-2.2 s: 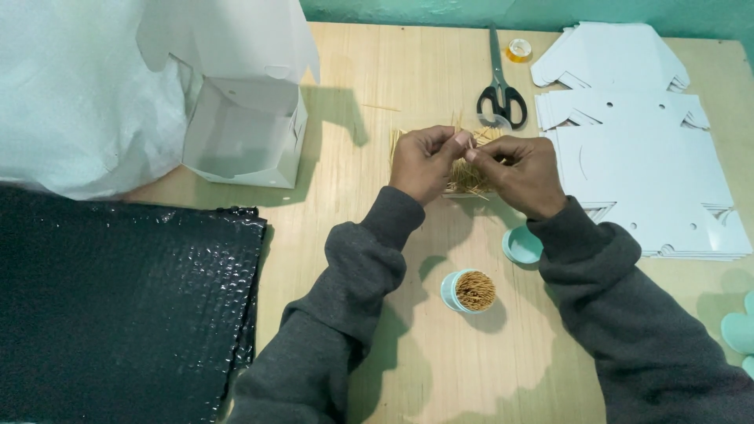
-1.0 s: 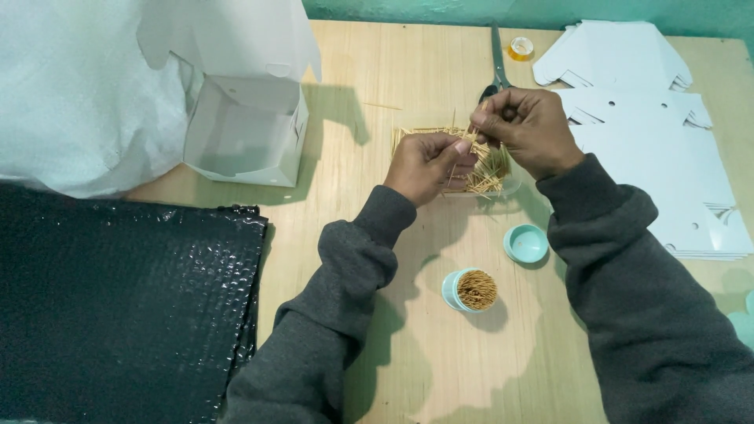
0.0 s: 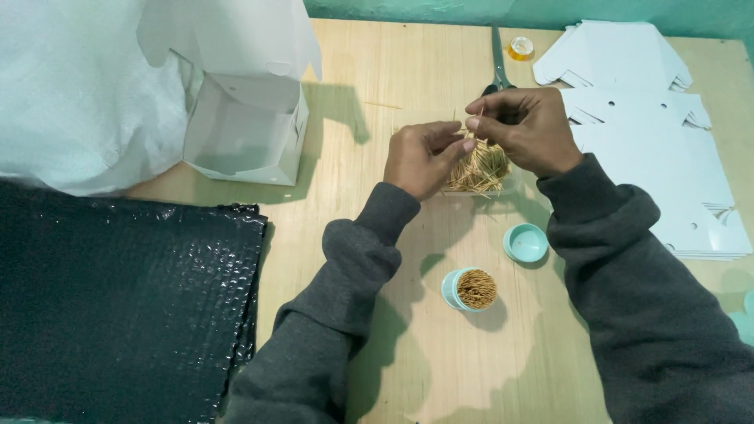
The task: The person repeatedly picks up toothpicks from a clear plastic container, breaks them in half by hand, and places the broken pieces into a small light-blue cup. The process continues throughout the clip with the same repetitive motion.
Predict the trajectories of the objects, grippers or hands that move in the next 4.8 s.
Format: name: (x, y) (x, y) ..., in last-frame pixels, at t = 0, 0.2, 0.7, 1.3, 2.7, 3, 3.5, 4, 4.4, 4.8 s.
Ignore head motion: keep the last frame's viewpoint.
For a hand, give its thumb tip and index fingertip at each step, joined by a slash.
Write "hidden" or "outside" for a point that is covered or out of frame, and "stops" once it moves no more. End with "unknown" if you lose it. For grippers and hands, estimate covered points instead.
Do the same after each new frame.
small bunch of toothpicks: (471, 131) (470, 134) (469, 149) (463, 260) hidden hidden hidden hidden hidden hidden
small bunch of toothpicks: hidden hidden hidden hidden hidden (472, 129) (470, 126) (456, 124) (456, 129) (459, 132)
left hand: (472, 142)/(460, 123) (473, 148)/(472, 147) (482, 159)/(480, 168) (476, 289)/(464, 236) (452, 154)/(445, 129) (440, 140)/(440, 144) (470, 131)/(474, 127) (462, 129)/(464, 140) stops
right hand: (468, 123)/(468, 111) (468, 122)/(470, 107) (466, 134)/(467, 103) (470, 268)/(466, 257) (470, 140)/(476, 141) (473, 132)/(476, 131) (459, 114)/(471, 118) (457, 110)/(475, 118) (459, 109)/(467, 102) (463, 107)/(470, 101)

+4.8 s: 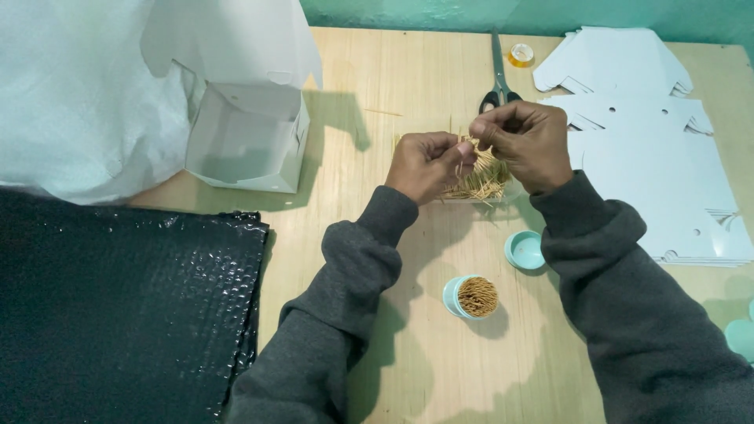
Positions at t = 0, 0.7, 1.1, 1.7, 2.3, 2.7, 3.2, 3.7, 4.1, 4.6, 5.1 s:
small bunch of toothpicks: (465, 146) (464, 157) (485, 216) (468, 273) hidden hidden hidden hidden hidden hidden hidden
small bunch of toothpicks: hidden hidden hidden hidden hidden (458, 151) (469, 143) (464, 146) (463, 139) (467, 144) (470, 246)
left hand: (470, 143)/(474, 154) (480, 158)/(478, 165) (496, 211)/(497, 216) (480, 301)/(464, 242) (477, 209)/(446, 156) (474, 211)/(442, 170) (469, 156)/(471, 156) (470, 150)/(469, 149) (468, 141)/(464, 141) (478, 154)/(468, 155) (490, 266)/(479, 235)
right hand: (469, 121)/(477, 115) (465, 161)/(460, 120) (490, 195)/(491, 179) (489, 333)/(468, 275) (446, 147)/(459, 142) (452, 148)/(466, 155) (468, 129)/(472, 130) (467, 137)/(469, 132) (476, 122)/(474, 126) (460, 134)/(459, 116) (474, 234)/(470, 229)

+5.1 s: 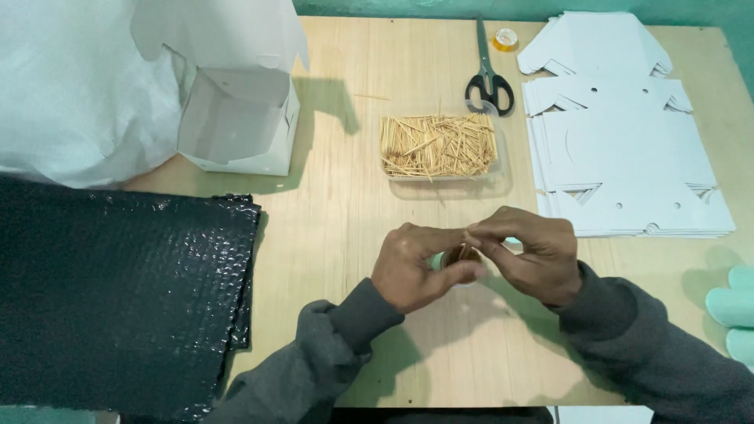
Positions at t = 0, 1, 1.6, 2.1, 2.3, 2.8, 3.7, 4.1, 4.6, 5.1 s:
small bunch of toothpicks: hidden hidden (476, 142) (458, 131) (448, 126) (457, 133) (446, 133) (453, 135) (446, 135) (451, 131)
left hand: (487, 268)/(475, 236) (461, 206)/(450, 170) (475, 213)/(447, 184) (470, 131)/(471, 149) (458, 127)/(462, 137) (472, 143)/(465, 147) (455, 136)/(450, 139) (463, 142)/(459, 145) (452, 130)/(455, 141) (453, 124)/(458, 135)
right hand: (470, 236)/(465, 231) (471, 155)/(481, 157) (472, 143)/(483, 151) (467, 148)/(475, 153) (466, 156)/(475, 137) (456, 121)/(454, 108) (456, 126)/(459, 119) (457, 116)/(461, 109) (461, 110)/(460, 101) (459, 118)/(459, 103)

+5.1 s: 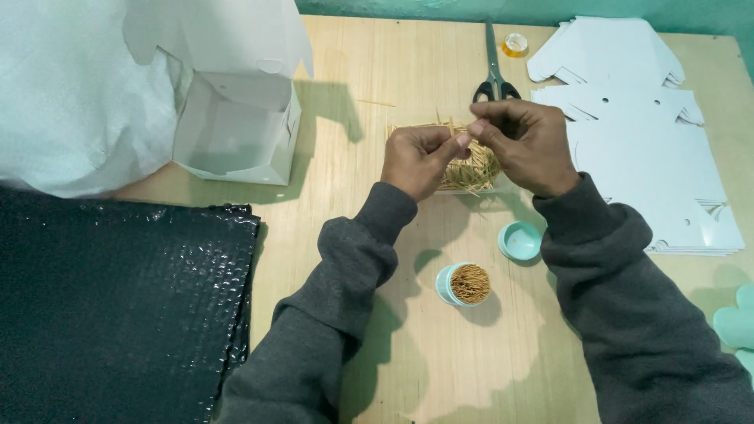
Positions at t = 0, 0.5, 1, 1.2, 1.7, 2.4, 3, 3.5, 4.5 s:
small bunch of toothpicks: (461, 135) (482, 195) (467, 259) hidden hidden hidden hidden hidden hidden
small bunch of toothpicks: hidden hidden hidden hidden hidden (482, 125) (469, 139) (462, 129) (459, 253)
left hand: (464, 128)/(468, 139) (492, 199)/(490, 204) (480, 307)/(464, 242) (477, 305)/(469, 258) (471, 203)/(444, 159) (472, 172)/(451, 136) (478, 147)/(473, 137) (471, 134)/(466, 134) (474, 290)/(454, 233)
right hand: (470, 122)/(471, 106) (481, 174)/(485, 156) (475, 297)/(466, 266) (484, 332)/(472, 257) (454, 161)/(477, 162) (483, 122)/(491, 145) (465, 120)/(474, 121) (477, 107)/(480, 85) (474, 315)/(457, 244)

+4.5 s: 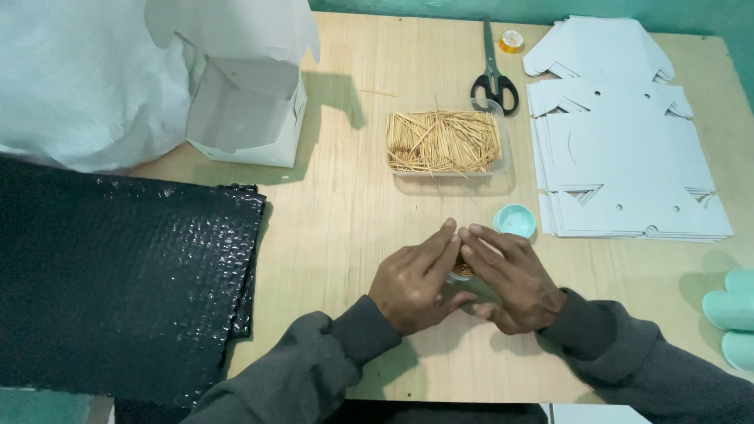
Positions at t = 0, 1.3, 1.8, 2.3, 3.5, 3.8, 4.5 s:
small bunch of toothpicks: hidden (462, 141) (452, 141) (455, 132) (446, 132) (460, 135) (475, 202)
left hand: (477, 295)/(457, 239) (468, 154)/(464, 135) (445, 144)/(448, 135) (461, 124)/(455, 123) (443, 135)/(446, 130) (457, 146)/(459, 136) (482, 202)/(486, 194)
right hand: (477, 320)/(460, 250) (466, 139)/(468, 147) (466, 137)/(472, 141) (459, 136)/(459, 128) (466, 157)/(465, 153) (468, 146)/(468, 124) (479, 191)/(476, 176)

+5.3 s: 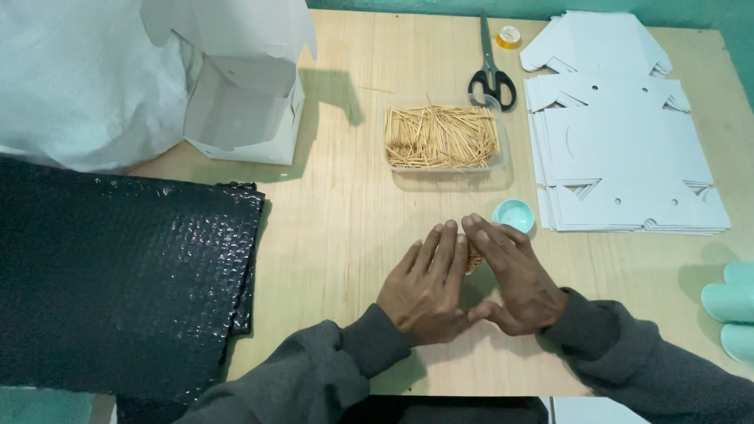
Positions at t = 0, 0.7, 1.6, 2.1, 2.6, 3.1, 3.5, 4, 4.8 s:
small bunch of toothpicks: hidden (448, 144) (448, 133) (456, 133) (464, 211) hidden hidden hidden hidden
small bunch of toothpicks: hidden hidden hidden hidden hidden hidden hidden (445, 133) (456, 116)
left hand: (493, 314)/(462, 238) (469, 196)/(433, 159) (446, 129)/(452, 131) (462, 137)/(464, 137) (468, 204)/(472, 196) (467, 285)/(455, 224) (468, 227)/(448, 182) (445, 165)/(432, 161) (463, 138)/(454, 145)
right hand: (470, 318)/(471, 231) (449, 136)/(456, 144) (468, 115)/(464, 104) (455, 119)/(452, 107) (466, 195)/(461, 185) (466, 283)/(452, 242) (461, 154)/(462, 153) (450, 128)/(455, 133) (450, 109)/(447, 90)

